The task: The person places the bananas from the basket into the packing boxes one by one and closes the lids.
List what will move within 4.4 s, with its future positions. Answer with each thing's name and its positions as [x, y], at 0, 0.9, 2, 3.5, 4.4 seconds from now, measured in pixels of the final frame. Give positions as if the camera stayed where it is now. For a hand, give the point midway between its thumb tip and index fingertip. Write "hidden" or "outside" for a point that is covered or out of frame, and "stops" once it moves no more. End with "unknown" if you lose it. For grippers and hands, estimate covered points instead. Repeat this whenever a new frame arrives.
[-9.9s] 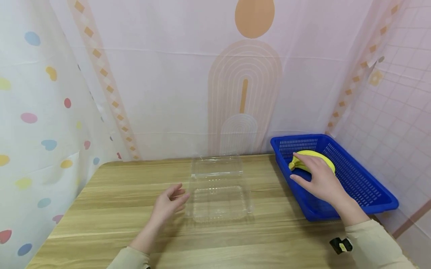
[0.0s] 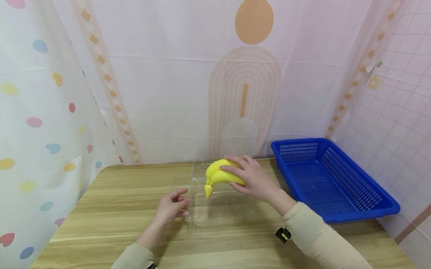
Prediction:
bunch of yellow bananas: [226, 173] [214, 191] [214, 196] [219, 196] [219, 196]
right hand: [215, 175] [202, 192] [200, 196] [219, 184] [232, 170]

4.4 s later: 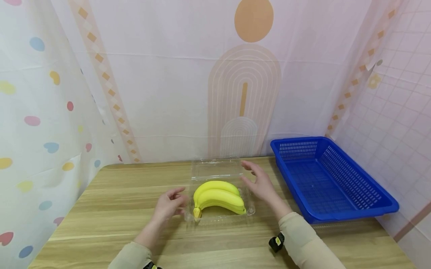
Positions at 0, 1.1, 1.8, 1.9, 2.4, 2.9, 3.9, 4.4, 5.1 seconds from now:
clear plastic clamshell box: [218, 192] [218, 192] [218, 192] [218, 192] [218, 189] [219, 183] [219, 182] [219, 183] [219, 187]
left hand: [176, 192] [173, 168] [174, 164] [175, 164] [178, 161] [177, 157] [180, 158] [179, 162] [178, 168]
right hand: [231, 169] [239, 162] [236, 162] [236, 161] [234, 160] [235, 154] [235, 152] [237, 156] [238, 162]

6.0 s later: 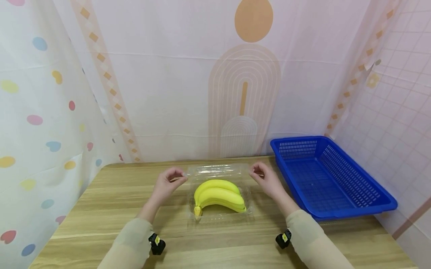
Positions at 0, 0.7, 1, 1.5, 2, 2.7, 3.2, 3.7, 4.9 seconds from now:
left hand: [178, 176] [178, 190] [178, 194] [178, 198] [175, 197] [175, 195] [174, 191] [174, 193] [178, 200]
right hand: [240, 171] [242, 183] [242, 188] [241, 193] [242, 192] [244, 191] [244, 190] [246, 189] [241, 197]

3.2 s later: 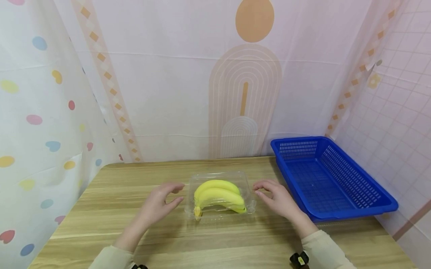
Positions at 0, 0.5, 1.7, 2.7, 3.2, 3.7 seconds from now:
left hand: [174, 191] [174, 193] [178, 201] [180, 206] stops
right hand: [244, 190] [246, 189] [242, 197] [240, 200] stops

